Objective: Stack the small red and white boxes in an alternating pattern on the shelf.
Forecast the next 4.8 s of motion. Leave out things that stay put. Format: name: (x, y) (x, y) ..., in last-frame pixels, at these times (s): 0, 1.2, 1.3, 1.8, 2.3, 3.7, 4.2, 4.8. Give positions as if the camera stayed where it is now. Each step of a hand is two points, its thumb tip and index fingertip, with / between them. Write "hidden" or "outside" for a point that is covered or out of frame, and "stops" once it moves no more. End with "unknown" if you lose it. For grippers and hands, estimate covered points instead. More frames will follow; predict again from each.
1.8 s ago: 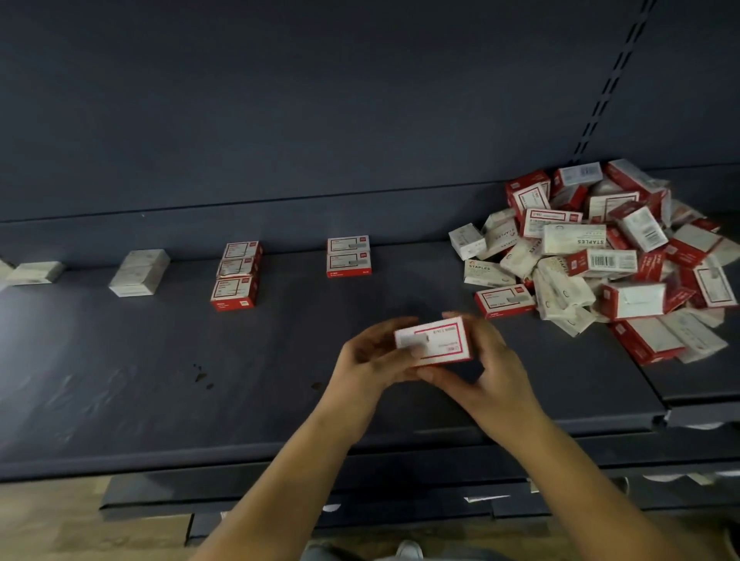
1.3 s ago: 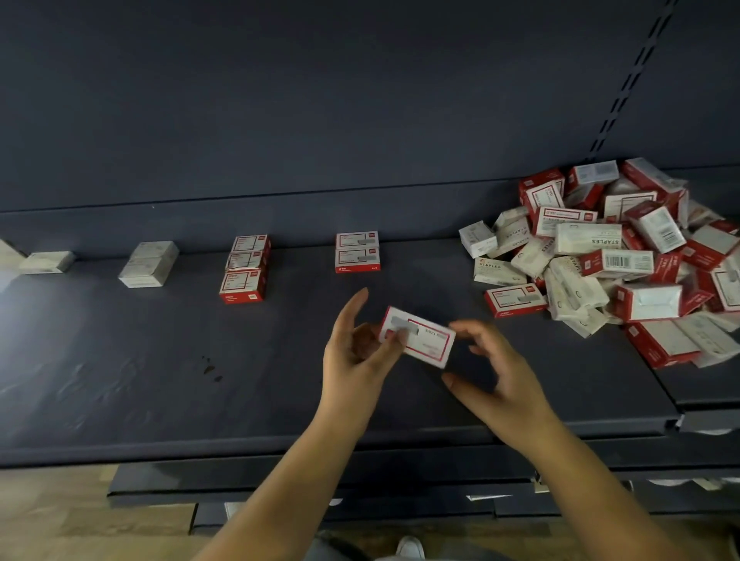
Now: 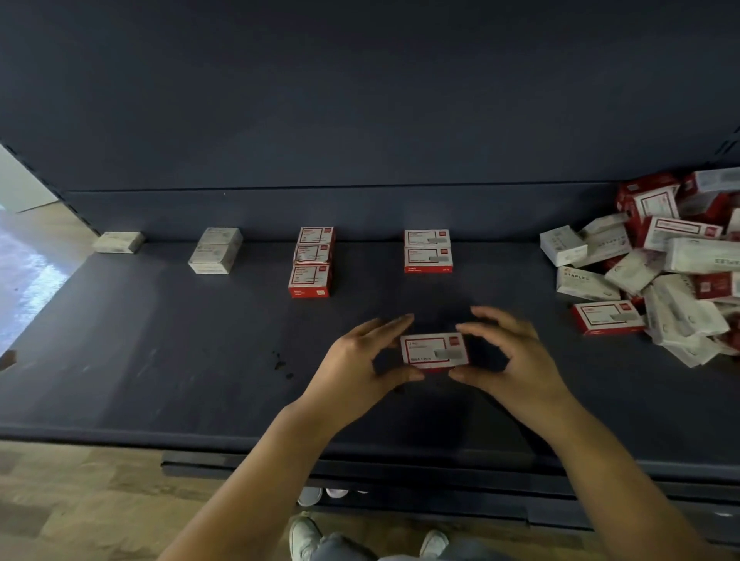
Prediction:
red and white staple box: (434, 352) (432, 279) stops
white STAPLES box: (691, 305) (691, 305) (691, 305) (689, 308) (672, 330) (521, 360) (366, 353) (167, 343)
left hand: (419, 371)/(414, 313) (436, 294)/(432, 264) (462, 313)/(463, 276) (513, 358)/(520, 334) (544, 344)/(538, 325) (516, 380)/(496, 314) (364, 382)/(351, 326) (149, 362)/(151, 327)
right hand: (449, 371)/(451, 317) (521, 372)/(521, 328) (548, 373)/(548, 332) (675, 338)/(692, 333) (666, 361)/(698, 339) (546, 386)/(551, 336) (390, 384)/(387, 327) (199, 366)/(202, 330)

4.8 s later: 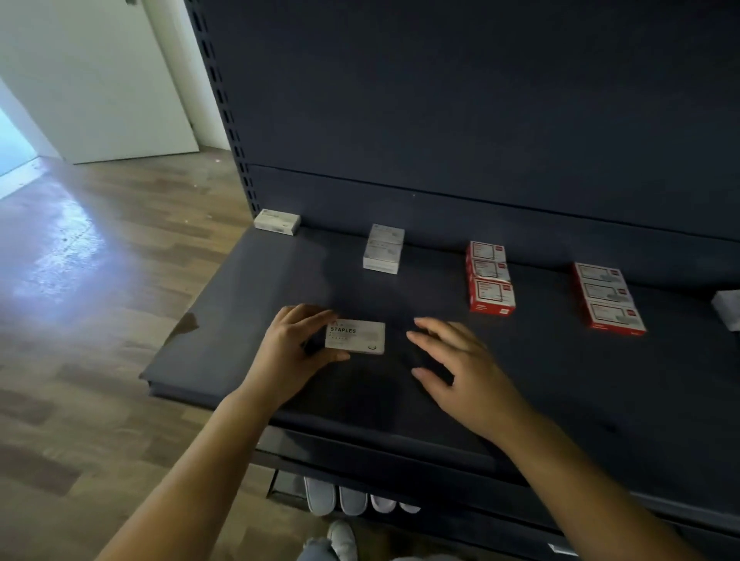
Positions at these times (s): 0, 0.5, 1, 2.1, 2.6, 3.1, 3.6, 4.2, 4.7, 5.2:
white STAPLES box: (355, 337) (287, 281) (271, 244) (276, 238) stops
left hand: (348, 354)/(338, 316) (281, 285)/(271, 259) (244, 247)/(251, 226) (260, 251)/(260, 231) (355, 299)/(351, 259) (524, 366)/(521, 329) (699, 416)/(691, 380) (728, 421)/(727, 379) outside outside
right hand: (414, 369)/(406, 331) (366, 341)/(364, 315) (335, 327)/(334, 302) (346, 322)/(343, 295) (394, 350)/(391, 323) (568, 391)/(567, 360) outside outside outside outside

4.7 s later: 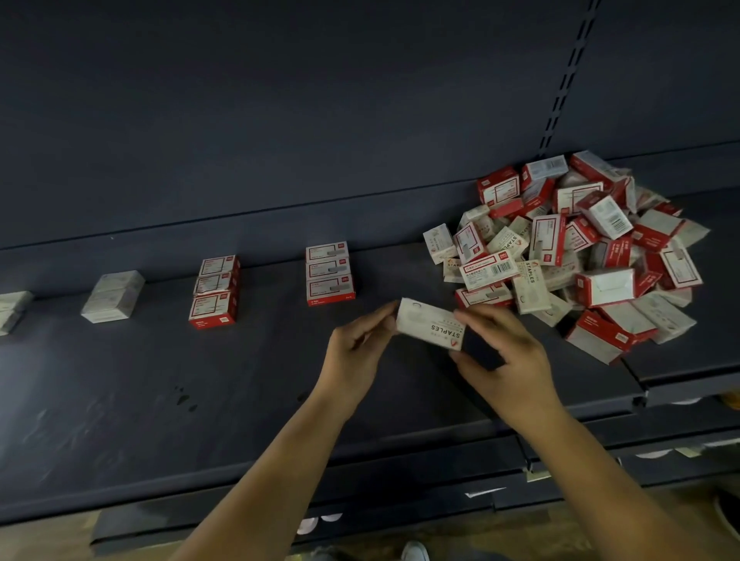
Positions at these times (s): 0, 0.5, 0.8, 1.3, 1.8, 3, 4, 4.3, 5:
white STAPLES box: (431, 324) (406, 321) (375, 327) (371, 391) (278, 365) outside outside outside outside
left hand: (393, 323)/(403, 299) (382, 335)/(380, 301) (358, 317)/(359, 292) (390, 369)/(377, 307) (277, 395)/(262, 344) outside outside (20, 379)/(32, 346) (232, 374)/(247, 338)
right hand: (453, 344)/(454, 308) (431, 337)/(428, 298) (410, 360)/(405, 309) (385, 410)/(372, 356) (295, 388)/(293, 322) (21, 400)/(41, 377) (50, 393)/(53, 369) (78, 392)/(84, 367) (299, 365)/(300, 339)

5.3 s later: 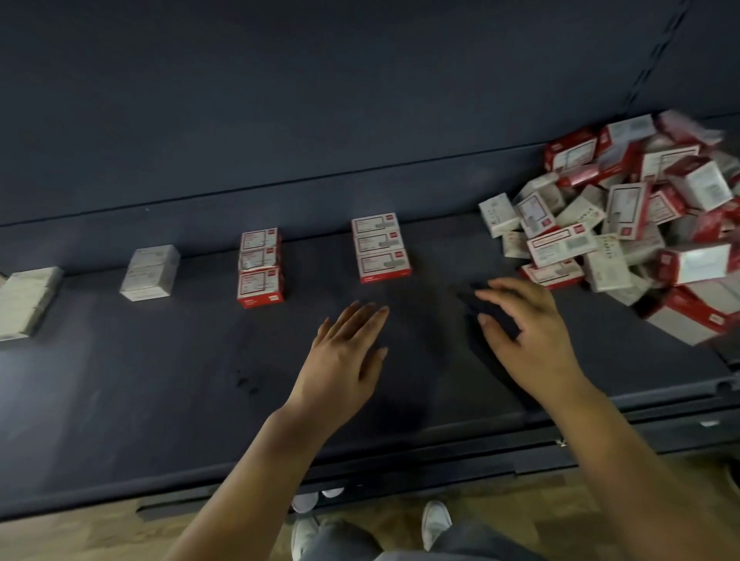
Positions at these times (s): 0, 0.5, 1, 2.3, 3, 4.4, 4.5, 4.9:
red and white staple box: (562, 244) (553, 247) (547, 263) (492, 321) (466, 334) (407, 348) (402, 338) (392, 292)
left hand: (384, 346)/(383, 311) (441, 320)/(442, 278) (430, 321)/(428, 279) (480, 316)/(490, 328) (445, 333)/(446, 315) (399, 367)/(386, 322) (393, 354)/(379, 319) (368, 305)/(369, 281)
right hand: (485, 311)/(479, 291) (577, 275)/(565, 230) (557, 287)/(549, 249) (484, 346)/(493, 306) (495, 347)/(481, 296) (453, 348)/(450, 296) (454, 345)/(452, 288) (454, 341)/(457, 279)

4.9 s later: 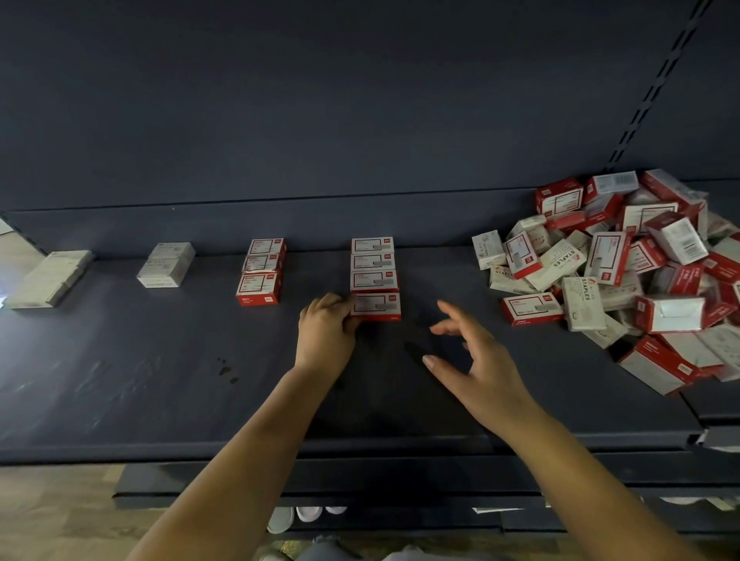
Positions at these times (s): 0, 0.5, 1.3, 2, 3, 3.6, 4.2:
red and white staple box: (521, 253) (521, 253) (521, 252) (485, 308) (384, 346) (381, 326) (378, 324)
left hand: (354, 316)/(358, 295) (355, 310)/(354, 290) (418, 312)/(418, 295) (445, 333)/(446, 271) (386, 360)/(363, 325) (368, 334)/(358, 308) (360, 344)/(350, 316)
right hand: (422, 356)/(432, 298) (432, 354)/(441, 300) (504, 266)/(556, 242) (487, 329)/(493, 287) (437, 383)/(438, 347) (429, 375)/(432, 342) (443, 373)/(446, 345)

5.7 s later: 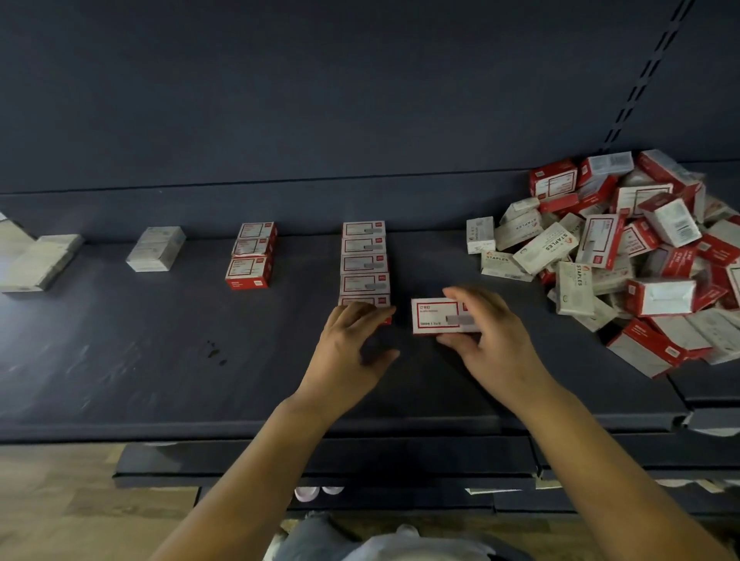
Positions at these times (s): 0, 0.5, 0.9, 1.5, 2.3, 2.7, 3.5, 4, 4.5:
red and white staple box: (445, 316) (370, 340) (353, 345) (360, 335) stops
thick red and white box: (645, 348) (645, 348) (645, 348) (645, 348) (645, 348) (645, 348) (639, 347) (584, 348) (482, 342)
left hand: (393, 349)/(391, 301) (356, 358)/(350, 314) (337, 358)/(331, 330) (338, 343)/(334, 328) (338, 343)/(336, 328) (355, 342)/(346, 318) (504, 342)/(497, 322) (488, 349)/(485, 329) (475, 353)/(475, 328)
right hand: (443, 340)/(444, 291) (382, 365)/(379, 315) (427, 373)/(403, 330) (432, 364)/(416, 323) (423, 361)/(408, 323) (438, 360)/(424, 321) (647, 370)/(664, 318) (589, 366)/(598, 329) (485, 363)/(493, 310)

